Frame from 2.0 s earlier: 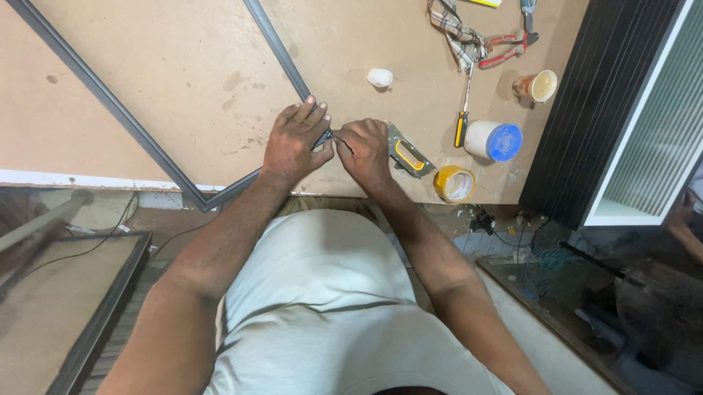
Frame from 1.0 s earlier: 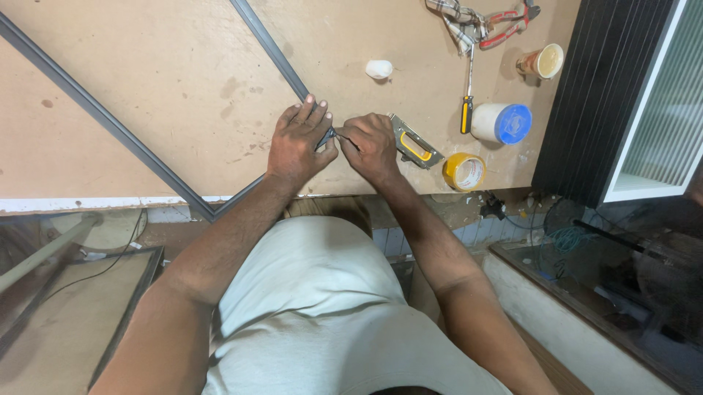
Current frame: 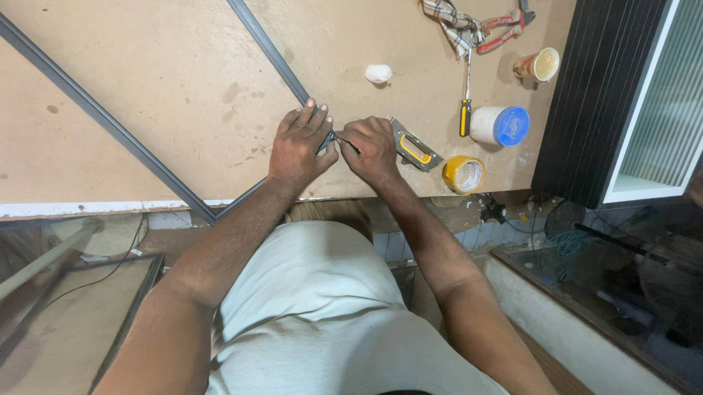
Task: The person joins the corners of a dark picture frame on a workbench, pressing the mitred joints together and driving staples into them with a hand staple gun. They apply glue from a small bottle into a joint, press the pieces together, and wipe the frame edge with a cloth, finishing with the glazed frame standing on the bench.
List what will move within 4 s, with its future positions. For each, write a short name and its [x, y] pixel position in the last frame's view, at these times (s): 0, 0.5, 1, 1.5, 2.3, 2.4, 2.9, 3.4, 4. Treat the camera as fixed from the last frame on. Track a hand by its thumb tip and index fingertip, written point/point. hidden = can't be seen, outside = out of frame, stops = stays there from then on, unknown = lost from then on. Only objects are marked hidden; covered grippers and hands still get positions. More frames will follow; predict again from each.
dark grey picture frame: [176, 86] [212, 107] [277, 102] [281, 93] [164, 71] [166, 73] [168, 77] stops
left hand: [330, 139]/[329, 121] [339, 151]/[335, 128] [341, 149]/[338, 132] [339, 149]/[333, 130] [332, 142]/[331, 121] stops
right hand: [340, 141]/[337, 134] [349, 141]/[352, 135] [362, 147]/[362, 144] [359, 149]/[365, 146] [339, 141]/[343, 139] stops

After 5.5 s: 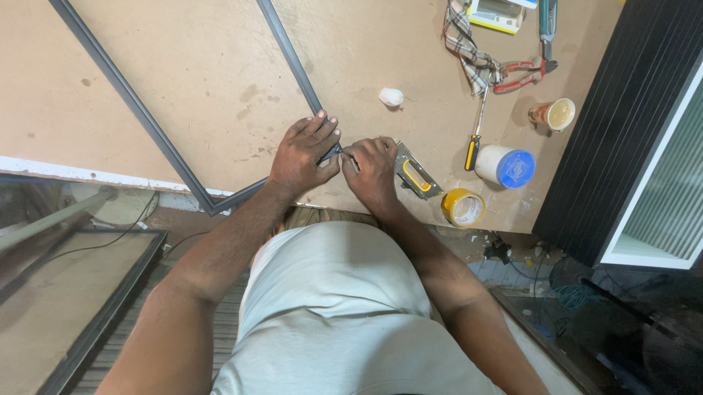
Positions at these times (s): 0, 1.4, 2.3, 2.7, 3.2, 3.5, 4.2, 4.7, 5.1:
dark grey picture frame: [200, 75] [202, 74] [206, 76] [208, 76] [210, 80] [209, 79] [213, 81] [211, 79] [204, 68]
left hand: [336, 155]/[338, 135] [332, 156]/[338, 134] [335, 155]/[338, 134] [333, 157]/[337, 134] [335, 157]/[338, 133] [332, 156]/[336, 133] [333, 154]/[337, 134] [329, 161]/[336, 134] [291, 147]/[286, 105]
right hand: [344, 155]/[344, 150] [342, 153]/[343, 150] [342, 154]/[344, 146] [348, 166]/[339, 151] [347, 162]/[339, 152] [353, 160]/[341, 151] [353, 160]/[344, 152] [361, 168]/[362, 143] [341, 164]/[348, 132]

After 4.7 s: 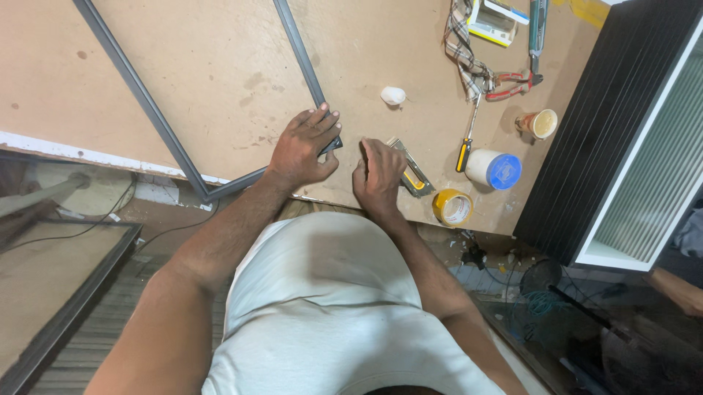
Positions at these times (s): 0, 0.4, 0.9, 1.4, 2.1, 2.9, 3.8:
dark grey picture frame: [209, 66] [204, 55] [199, 57] [212, 53] [219, 53] [190, 52] [190, 52]
left hand: [330, 154]/[338, 128] [294, 137]/[292, 95] [192, 160]/[146, 130] [186, 156]/[143, 121] [161, 153]/[120, 122] [173, 123]/[147, 94] [375, 259]/[365, 264]
right hand: [361, 162]/[364, 137] [342, 157]/[351, 126] [326, 159]/[334, 130] [320, 156]/[327, 127] [317, 168]/[328, 132] [349, 207]/[363, 197] [488, 292]/[488, 304]

